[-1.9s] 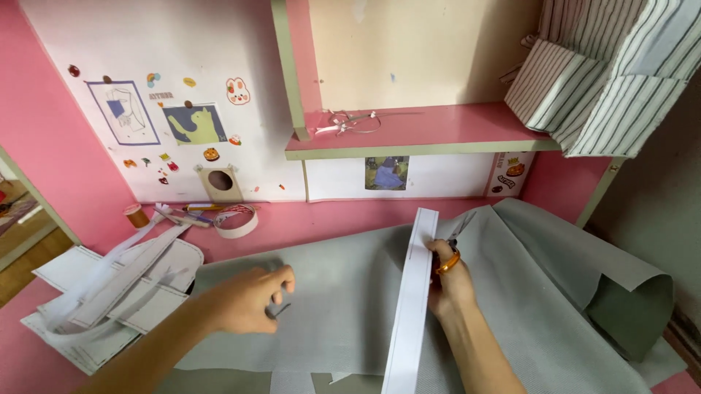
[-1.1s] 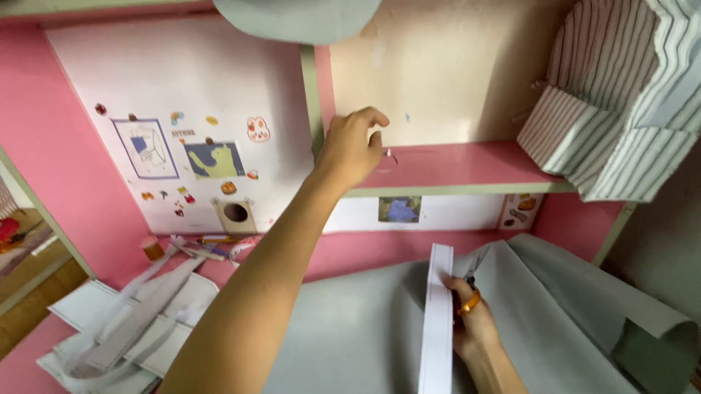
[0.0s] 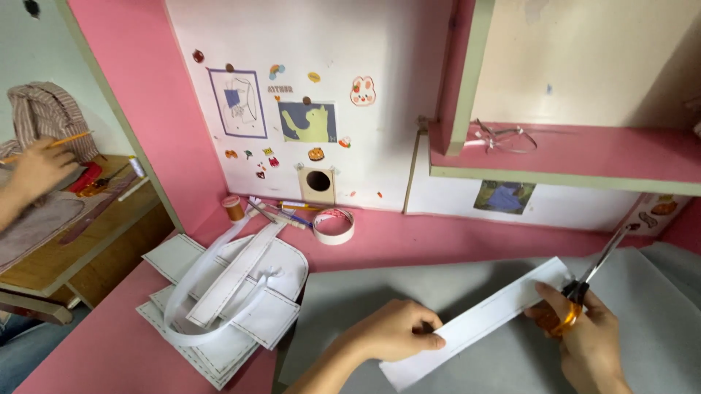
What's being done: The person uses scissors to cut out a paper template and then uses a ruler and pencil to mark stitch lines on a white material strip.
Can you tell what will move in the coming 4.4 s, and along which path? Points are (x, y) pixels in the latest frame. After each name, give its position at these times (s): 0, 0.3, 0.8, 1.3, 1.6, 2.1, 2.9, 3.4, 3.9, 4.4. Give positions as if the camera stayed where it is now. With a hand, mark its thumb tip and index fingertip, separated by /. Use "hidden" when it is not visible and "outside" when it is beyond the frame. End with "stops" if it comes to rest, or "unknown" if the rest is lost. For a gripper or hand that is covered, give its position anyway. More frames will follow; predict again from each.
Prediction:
white material strip with grey back: (478, 321) (466, 326) (453, 316) (460, 326) (462, 321) (478, 323) (491, 334) (504, 368) (495, 359) (490, 349)
orange-handled scissors: (576, 291) (588, 290) (583, 285) (587, 282) (606, 287) (636, 305) (541, 313) (499, 325) (513, 317) (522, 326)
left hand: (441, 344)/(436, 346) (441, 344)/(424, 345) (422, 356)/(429, 340) (453, 339)/(449, 354) (437, 345)/(435, 354) (405, 353)/(403, 357) (441, 334)/(424, 349) (465, 367)/(439, 376) (458, 350)/(433, 361) (434, 337)/(444, 337)
right hand: (538, 284)/(552, 285) (550, 280)/(563, 280) (544, 282)/(556, 274) (544, 279)/(558, 278) (552, 279)/(589, 295) (602, 293)/(622, 292) (505, 309)/(515, 278) (467, 347)/(491, 341) (473, 345)/(512, 335) (478, 341)/(494, 310)

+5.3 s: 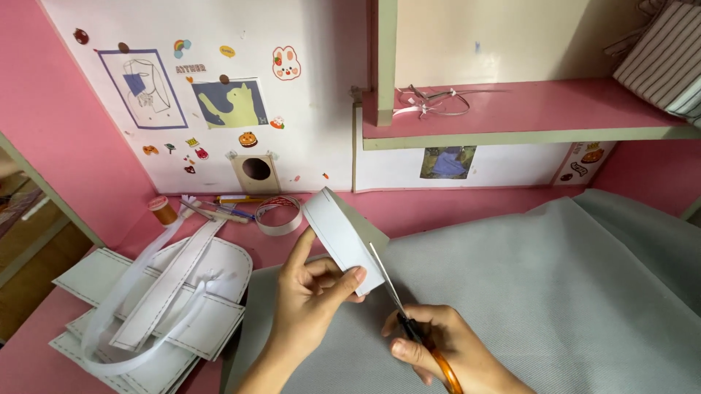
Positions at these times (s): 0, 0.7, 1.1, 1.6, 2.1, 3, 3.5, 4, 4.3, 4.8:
white material strip with grey back: (325, 206) (331, 206) (330, 206) (338, 212) (345, 293) (343, 343) (338, 343) (335, 345) stops
orange-handled scissors: (407, 323) (410, 325) (408, 325) (442, 294) (475, 270) (418, 326) (418, 329) (415, 328) stops
left hand: (361, 272)/(327, 220) (365, 280)/(325, 220) (364, 280)/(323, 220) (381, 286)/(367, 257) (411, 355)/(427, 367) (382, 293)/(376, 319) (381, 292)/(379, 313) (377, 288)/(377, 310) (375, 289)/(372, 312) (373, 286)/(370, 308)
right hand: (390, 346)/(385, 342) (382, 346)/(391, 347) (380, 346)/(391, 349) (404, 314)/(408, 295) (435, 284)/(447, 276) (401, 352)/(397, 336) (399, 356)/(394, 337) (393, 354)/(393, 337) (392, 354)/(395, 338) (388, 353)/(400, 342)

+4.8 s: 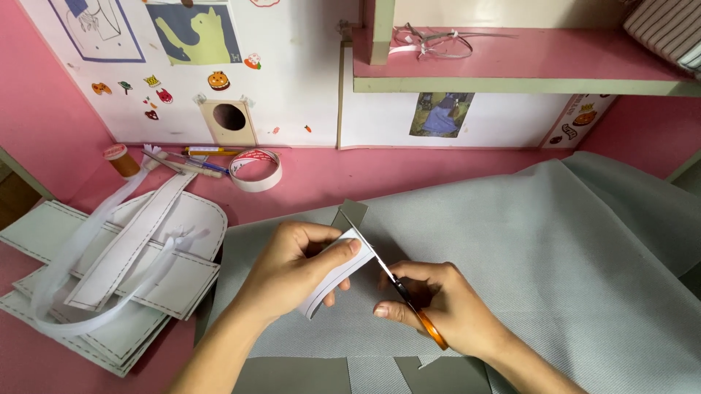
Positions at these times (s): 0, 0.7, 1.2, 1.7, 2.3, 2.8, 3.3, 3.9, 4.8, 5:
white material strip with grey back: hidden hidden hidden hidden (335, 301) (340, 307) (336, 322) (343, 324) (351, 289) (287, 370)
orange-handled scissors: (398, 285) (397, 288) (393, 286) (392, 290) (391, 294) (392, 292) (394, 290) (389, 291) (435, 235) (435, 237)
tiny white material sliver: hidden hidden hidden (362, 232) (369, 253) (332, 311) stops
left hand: (360, 244)/(356, 267) (358, 241)/(350, 266) (355, 240)/(348, 265) (355, 239)/(350, 261) (366, 255)/(356, 277) (363, 253)/(357, 275) (367, 258)/(363, 276) (361, 255)/(354, 274) (309, 287)/(318, 270) (341, 303)/(345, 265)
right hand: (373, 313)/(385, 301) (373, 311)/(374, 301) (367, 311)/(377, 300) (368, 311)/(377, 306) (362, 311)/(371, 304) (365, 308)/(378, 306) (367, 309)/(375, 304) (361, 308)/(377, 301) (412, 249)/(425, 236) (413, 251)/(426, 239)

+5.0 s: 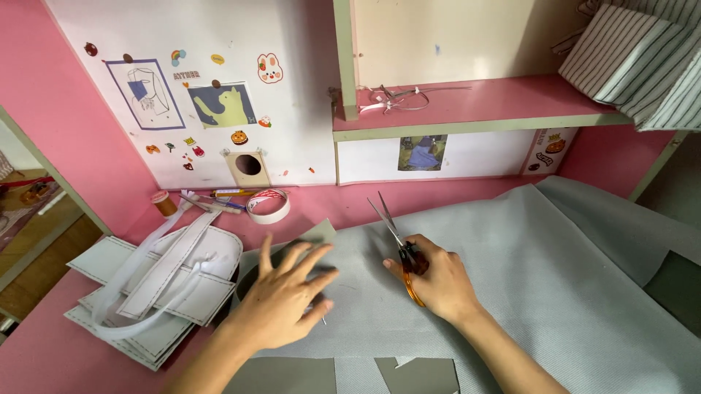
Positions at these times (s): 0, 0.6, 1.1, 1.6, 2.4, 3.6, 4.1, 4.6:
white material strip with grey back: (245, 285) (245, 285) (245, 285) (245, 285) hidden hidden hidden (274, 297)
orange-handled scissors: (402, 250) (399, 255) (401, 256) (416, 246) (439, 235) (468, 224) stops
tiny white material sliver: (324, 320) (324, 320) (340, 303) (380, 299) hidden hidden hidden hidden
left hand: (327, 306)/(332, 276) (304, 322)/(325, 294) (340, 302)/(334, 305) (380, 295)/(373, 302) (377, 189)/(385, 194) (408, 199)/(411, 194) (387, 247)/(390, 244) (281, 322)/(284, 272)
right hand: (385, 262)/(399, 254) (384, 272)/(396, 257) (387, 276)/(398, 258) (396, 258)/(412, 258) (421, 256)/(459, 243) (387, 227)/(363, 213) unknown

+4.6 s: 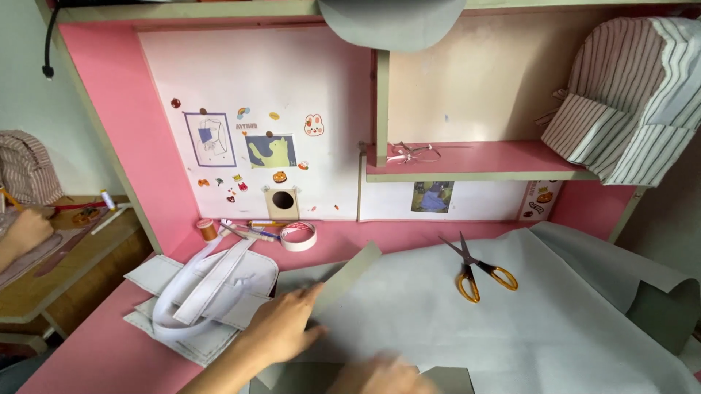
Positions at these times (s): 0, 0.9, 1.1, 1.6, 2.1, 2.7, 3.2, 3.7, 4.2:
white material strip with grey back: (320, 304) (384, 319) (404, 360) (412, 347) (384, 313) (390, 306) (382, 289) stops
left hand: (322, 329)/(324, 287) (376, 345)/(368, 349) (398, 351)/(377, 369) (363, 352)/(347, 359) (315, 313)/(302, 324) (311, 299)/(294, 301) (233, 248)/(223, 247) (236, 251)/(237, 251) (281, 220)/(289, 219)
right hand: (395, 343)/(403, 350) (417, 325)/(421, 333) (426, 345)/(396, 329) (450, 359)/(467, 381) (457, 313)/(442, 317) (472, 308)/(464, 313) (506, 265)/(513, 273) (489, 285)/(493, 291) (476, 283)/(481, 290)

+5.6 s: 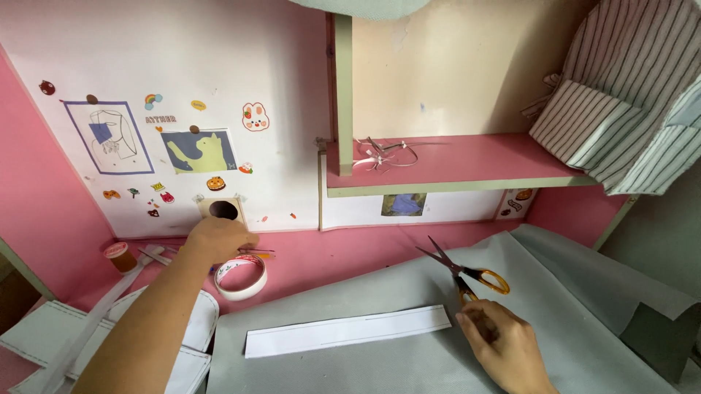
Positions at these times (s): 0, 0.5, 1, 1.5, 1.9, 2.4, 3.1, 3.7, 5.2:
white material strip with grey back: (348, 332) (348, 332) (350, 336) (403, 344) (408, 349) stops
yellow pencil: (252, 255) (262, 212) (286, 293) (258, 305) outside (440, 377) (385, 288) (374, 306) (368, 335)
translucent purple ruler: (248, 252) (247, 210) (232, 336) (214, 347) outside (321, 392) outside (303, 381) (298, 391)
left hand: (228, 241)/(236, 251) (268, 211)/(260, 215) (301, 271)/(298, 274) (273, 285)/(287, 282) outside outside outside/(305, 345) (268, 386)/(305, 353) outside/(302, 353)
right hand: (460, 322)/(462, 313) (448, 350)/(445, 324) (370, 349)/(360, 308) (463, 358)/(420, 339) (380, 391)/(377, 313) (417, 321)/(402, 288) (362, 269)/(340, 299) (346, 321)/(354, 299) (320, 335)/(341, 349)

